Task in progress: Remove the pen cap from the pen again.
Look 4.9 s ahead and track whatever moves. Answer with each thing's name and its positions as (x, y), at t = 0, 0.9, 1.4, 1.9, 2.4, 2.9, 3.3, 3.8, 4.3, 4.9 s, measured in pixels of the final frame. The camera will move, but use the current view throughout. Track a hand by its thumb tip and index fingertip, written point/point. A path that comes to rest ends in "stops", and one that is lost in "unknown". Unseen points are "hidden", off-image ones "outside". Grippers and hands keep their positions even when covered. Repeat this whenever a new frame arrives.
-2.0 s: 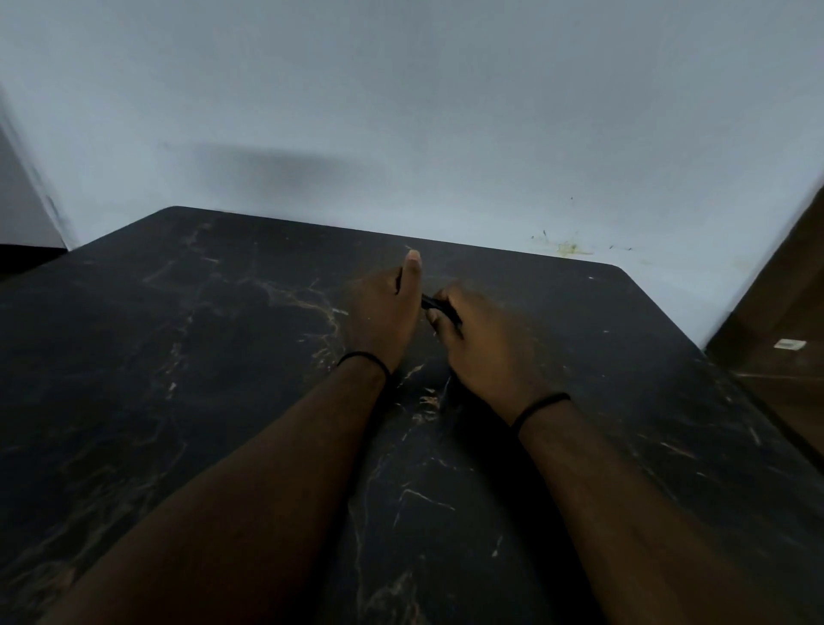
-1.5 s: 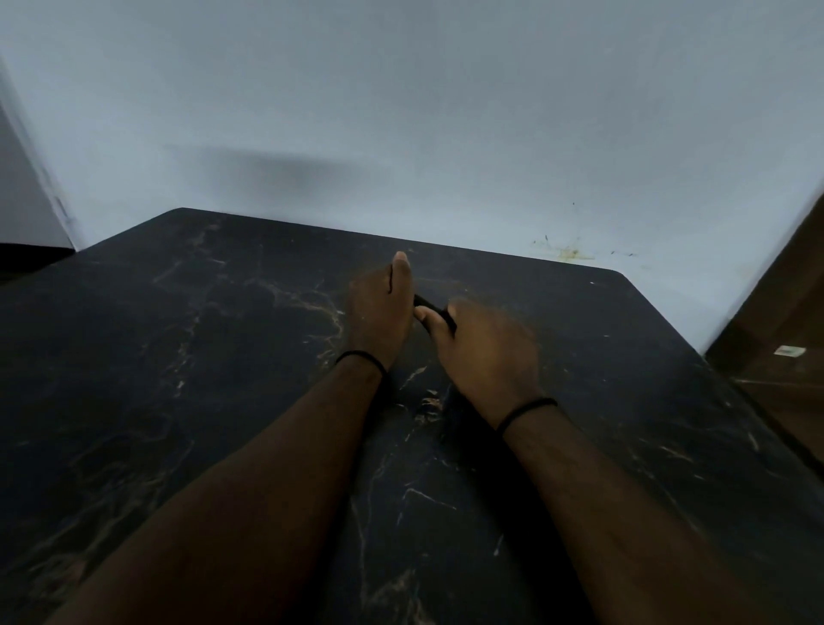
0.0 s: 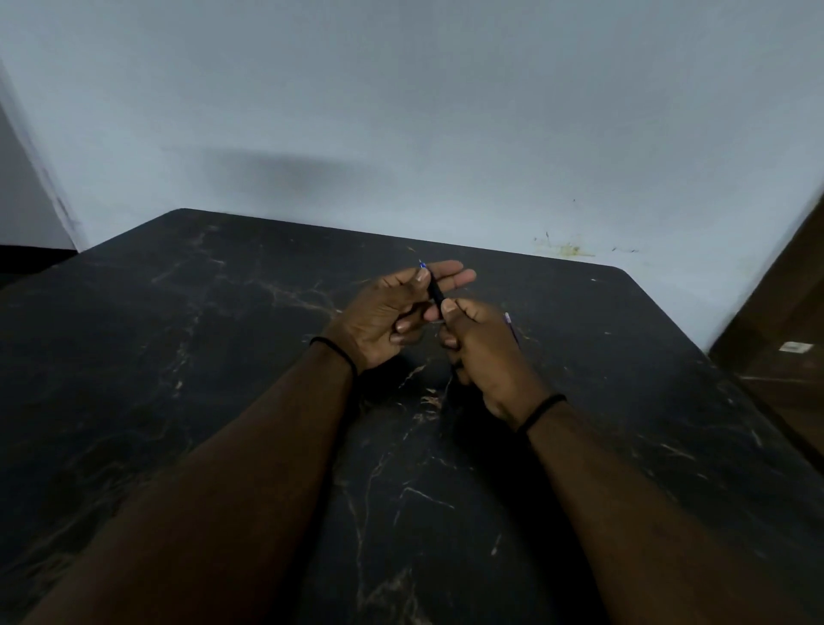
dark pen barrel: (444, 309) (450, 298) (461, 306) (462, 307) (462, 312) (464, 311) (467, 311) (469, 317) (481, 314) (511, 291)
blue ink refill: hidden hidden hidden hidden hidden hidden hidden (450, 303) (453, 293) (492, 256)
left hand: (430, 277)/(457, 275) (428, 269)/(447, 278) (430, 273)/(444, 283) (429, 272)/(446, 283) (434, 274)/(450, 284) (435, 275)/(451, 287) (437, 276)/(454, 288) (434, 273)/(447, 285) (406, 275)/(391, 316) (438, 271)/(425, 274)
right hand: (445, 300)/(428, 321) (459, 294)/(451, 316) (450, 299)/(445, 324) (454, 300)/(451, 316) (447, 310)/(452, 315) (452, 309)/(455, 316) (456, 300)/(455, 327) (449, 307)/(452, 317) (461, 303)/(466, 320) (489, 273)/(489, 280)

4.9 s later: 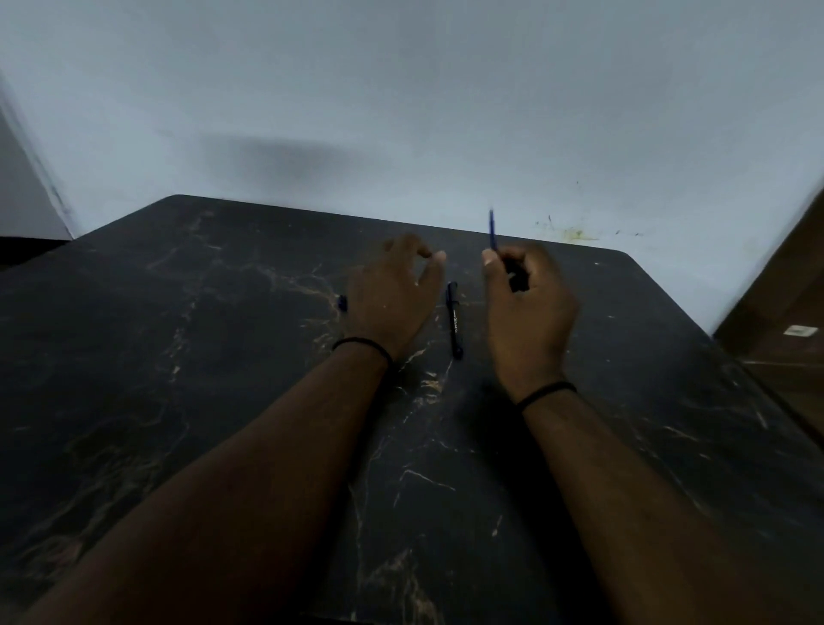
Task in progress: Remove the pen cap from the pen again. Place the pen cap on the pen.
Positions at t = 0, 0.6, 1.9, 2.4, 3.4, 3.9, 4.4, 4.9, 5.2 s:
dark pen barrel: (512, 272) (472, 277) (452, 262) stops
blue ink refill: (493, 237) (531, 232) (517, 308) (522, 333) (522, 333) (522, 333) (502, 330) (489, 322) (492, 293)
left hand: (438, 254)/(425, 257) (476, 283)/(468, 285) (458, 268)/(446, 285) (458, 267)/(446, 286) (456, 268)/(442, 287) stops
right hand: (490, 254)/(490, 261) (526, 235)/(526, 238) (511, 296)/(518, 313) (554, 289)/(539, 275) (528, 308)/(535, 327) (523, 310)/(529, 317) (495, 310)/(517, 316) (497, 322)/(510, 332) (492, 300)/(504, 329)

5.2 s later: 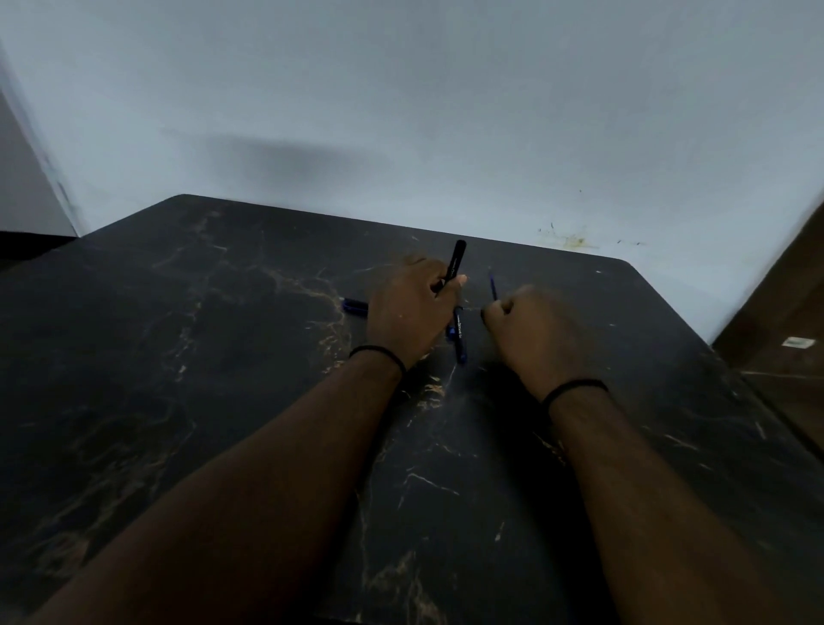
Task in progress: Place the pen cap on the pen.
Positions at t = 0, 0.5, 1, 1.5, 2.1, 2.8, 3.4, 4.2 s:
dark pen barrel: (453, 265) (450, 263) (444, 268) (450, 272) (457, 276) (463, 278) (468, 274) (521, 267)
blue ink refill: (496, 299) (496, 258) (521, 251) (536, 241) (541, 227) (534, 237) (471, 232) (510, 227)
left hand: (460, 275)/(445, 295) (456, 271)/(443, 294) (448, 272)/(440, 284) (450, 273)/(444, 273) (454, 275)/(450, 270) (460, 278)/(456, 272) (465, 277)/(466, 275) (427, 245)/(410, 273)
right hand: (496, 306)/(507, 335) (502, 278)/(494, 236) (505, 258)/(517, 250) (519, 241)/(542, 238) (528, 242)/(578, 199) (519, 248)/(549, 225) (474, 270)/(474, 262) (503, 254)/(507, 254)

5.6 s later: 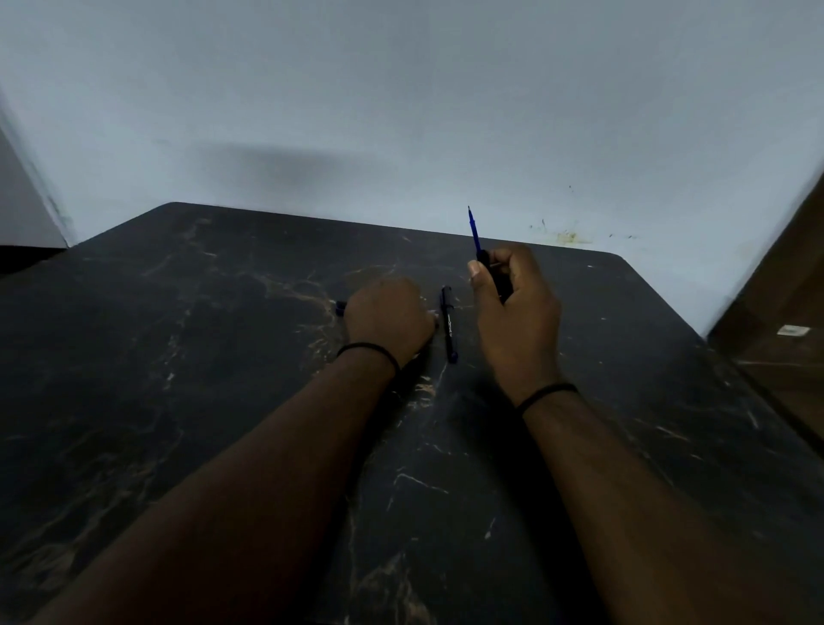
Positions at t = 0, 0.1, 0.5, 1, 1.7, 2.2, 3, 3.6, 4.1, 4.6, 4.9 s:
dark pen barrel: (494, 276) (494, 276) (478, 290) (469, 302) (471, 301) (469, 300) (469, 299) (470, 303) (469, 303) (467, 302) (460, 306)
pen grip section with blue tip: hidden hidden (396, 252) (394, 262) (419, 268) (432, 275) stops
blue ink refill: (475, 233) (474, 234) (444, 262) (430, 288) (441, 285) hidden hidden hidden hidden hidden hidden
left hand: (430, 302)/(409, 308) (425, 301)/(410, 306) (389, 262)/(395, 246) (383, 256)/(393, 262) (414, 260)/(416, 269) (431, 266)/(431, 278) (432, 270)/(435, 281) stops
right hand: (476, 262)/(481, 263) (474, 264)/(480, 265) (458, 280)/(457, 281) (451, 299)/(447, 295) (451, 294)/(448, 286) (449, 299)/(458, 297) (451, 292)/(458, 298) (454, 302)/(467, 301) (451, 302)/(462, 306) (454, 302)/(462, 309) (444, 305)/(459, 305)

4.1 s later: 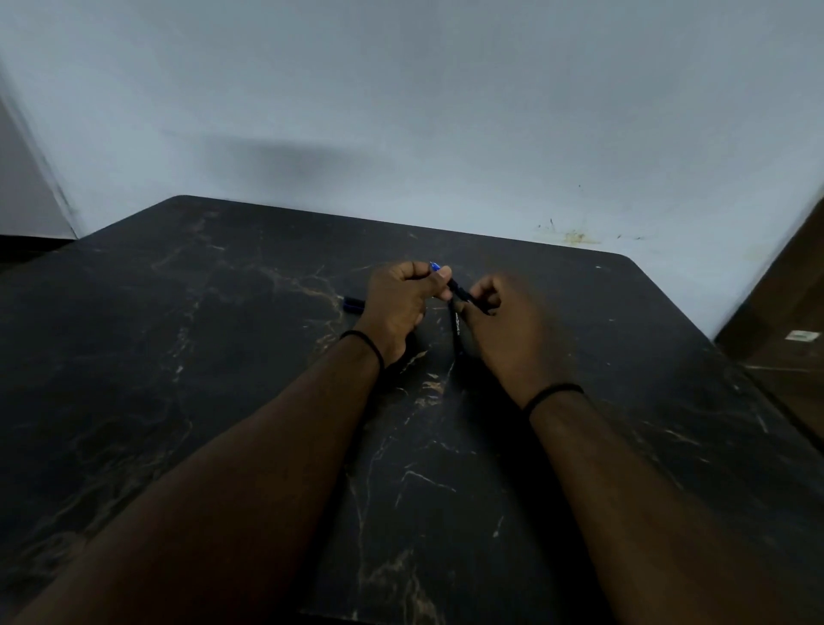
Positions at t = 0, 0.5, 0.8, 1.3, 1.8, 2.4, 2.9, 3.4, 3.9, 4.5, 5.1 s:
dark pen barrel: (478, 302) (475, 300) (469, 304) (464, 297) (460, 300) (456, 305) (480, 286) (466, 289) (448, 306) stops
dark blue pen cap: (353, 305) (353, 305) (353, 305) (353, 305) (353, 305) (353, 305) (360, 288) (367, 273) (372, 261) (417, 281) (420, 286)
pen grip section with blue tip: (445, 277) (444, 277) (443, 276) (430, 266) (424, 269) (422, 269) (449, 253) (432, 258) (413, 286) hidden hidden
left hand: (443, 269)/(446, 280) (443, 271)/(447, 281) (441, 270)/(446, 280) (428, 264)/(427, 268) (420, 264)/(424, 269) (421, 260)/(424, 269) (363, 233)/(364, 278) (387, 287)/(358, 297) (359, 240)/(372, 262) (398, 257)/(406, 276) (402, 265)/(407, 279)
right hand: (460, 300)/(471, 305) (462, 300)/(471, 307) (452, 304)/(468, 303) (448, 309)/(467, 300) (456, 299)/(454, 309) (462, 292)/(442, 314) (470, 282)/(466, 297) (462, 286)/(463, 308) (440, 306)/(443, 322) (445, 300)/(447, 320) (444, 296)/(438, 318)

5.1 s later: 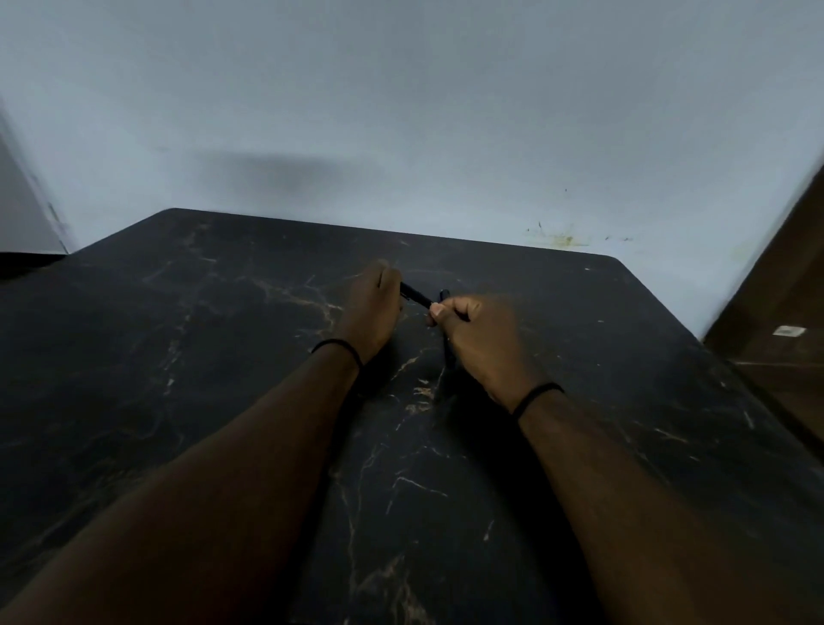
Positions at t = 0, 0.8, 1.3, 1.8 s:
dark pen barrel: (439, 309) (468, 318) (454, 330) (456, 330)
dark blue pen cap: (409, 292) (459, 303) stops
left hand: (391, 272)/(396, 286) (423, 290)/(414, 315) (433, 307)/(438, 303) (432, 306)/(436, 303)
right hand: (433, 302)/(428, 324) (478, 315)/(483, 325) (464, 315)/(473, 333) (468, 314)/(470, 339)

